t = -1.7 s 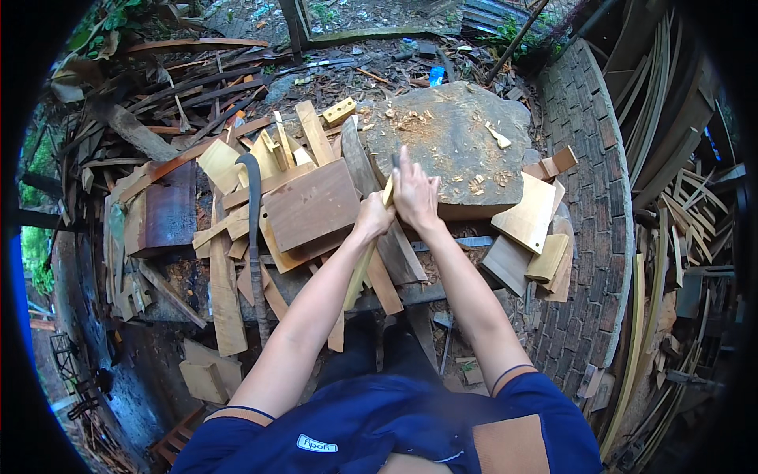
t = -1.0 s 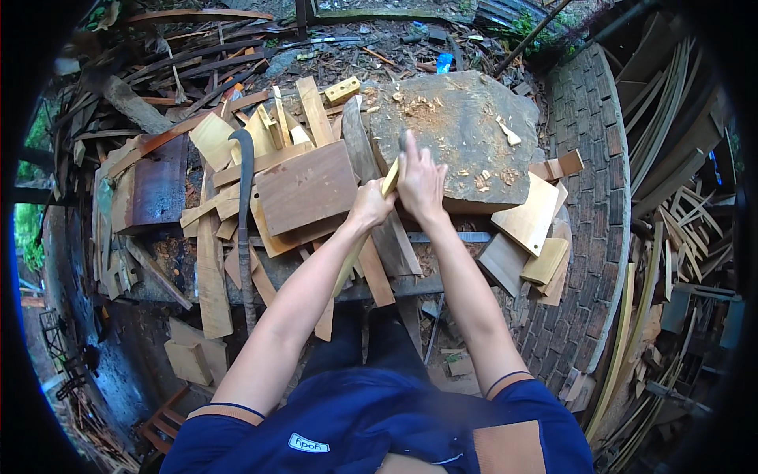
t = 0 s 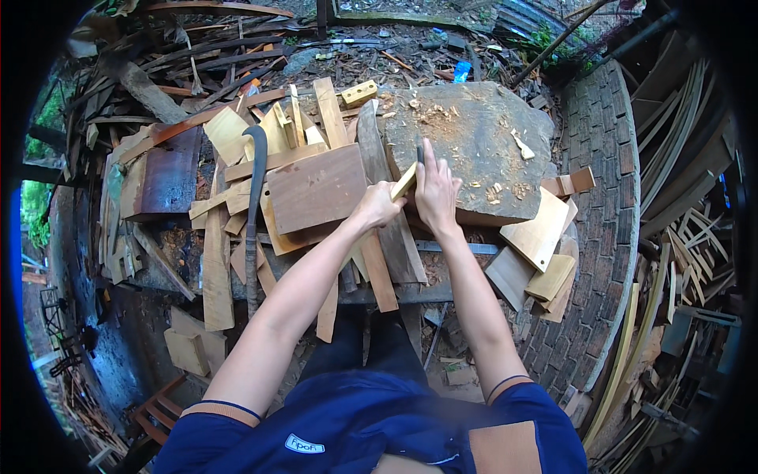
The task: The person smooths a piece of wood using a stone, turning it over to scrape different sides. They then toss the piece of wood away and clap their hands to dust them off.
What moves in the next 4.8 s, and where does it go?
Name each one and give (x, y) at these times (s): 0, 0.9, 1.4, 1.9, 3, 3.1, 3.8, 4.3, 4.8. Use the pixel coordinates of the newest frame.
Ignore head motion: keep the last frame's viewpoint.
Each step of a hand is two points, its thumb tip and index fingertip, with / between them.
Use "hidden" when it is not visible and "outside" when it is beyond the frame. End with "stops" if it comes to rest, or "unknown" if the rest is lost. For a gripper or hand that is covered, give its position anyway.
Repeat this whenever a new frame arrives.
flat yellow wooden slat: (366, 231) (373, 234) (387, 254) (352, 260) (352, 271) (344, 273) (319, 266) (302, 249) (308, 242)
dark gray smoothing stone: (422, 155) (458, 157) (467, 169) stops
left hand: (407, 202)/(404, 196) (413, 209)/(409, 207) (416, 245)/(428, 222) (382, 247)/(410, 208) (384, 265)/(406, 231) (379, 264)/(404, 230) (379, 267)/(395, 225) (348, 253)/(373, 224) (371, 254)/(384, 218)
right hand: (420, 161)/(429, 137) (460, 150)/(476, 132) (455, 200)/(442, 200) (495, 232)/(458, 211) (467, 248)/(456, 236) (477, 241)/(452, 225) (452, 233)/(428, 233) (438, 234)/(423, 236) (439, 225)/(435, 219)

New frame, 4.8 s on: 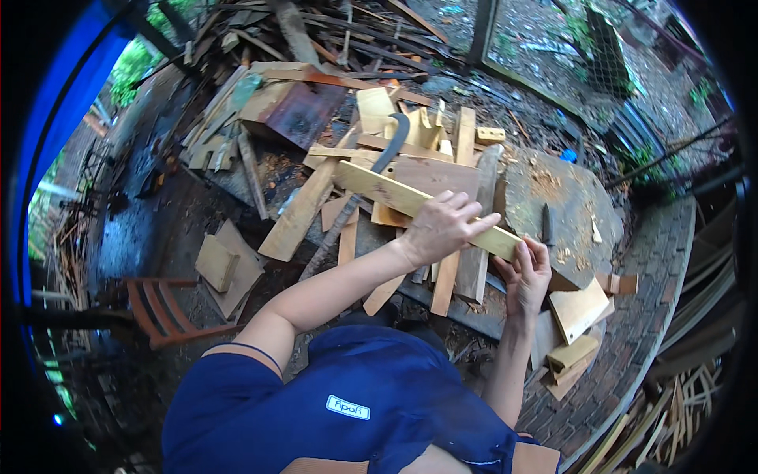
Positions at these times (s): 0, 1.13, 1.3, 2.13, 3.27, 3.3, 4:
flat yellow wooden slat: (426, 210) (364, 295) (348, 298) (126, 348) (135, 349) (136, 350) (136, 369)
left hand: (470, 240)/(494, 216) (329, 330)/(343, 327) (318, 340)/(335, 330) (145, 370)/(145, 359) (143, 373)/(137, 373) (144, 374)/(138, 373) (140, 379)/(142, 376)
right hand: (524, 243)/(522, 239) (424, 216)/(425, 221) (391, 209)/(393, 215) (151, 297)/(155, 305) (134, 360)/(139, 353) (136, 363)/(140, 356) (194, 345)/(196, 345)

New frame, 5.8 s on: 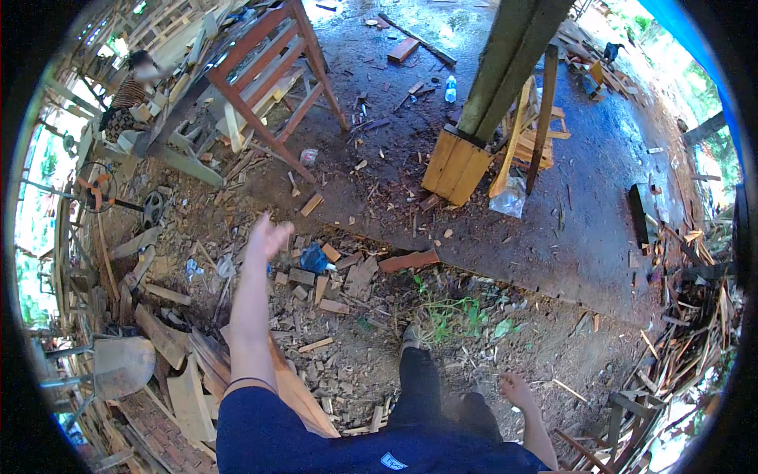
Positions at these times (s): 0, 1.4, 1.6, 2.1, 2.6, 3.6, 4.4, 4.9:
left hand: (288, 212)/(294, 207) (563, 446)/(561, 442) outside unknown
right hand: (507, 385)/(508, 379) outside outside outside outside outside outside outside

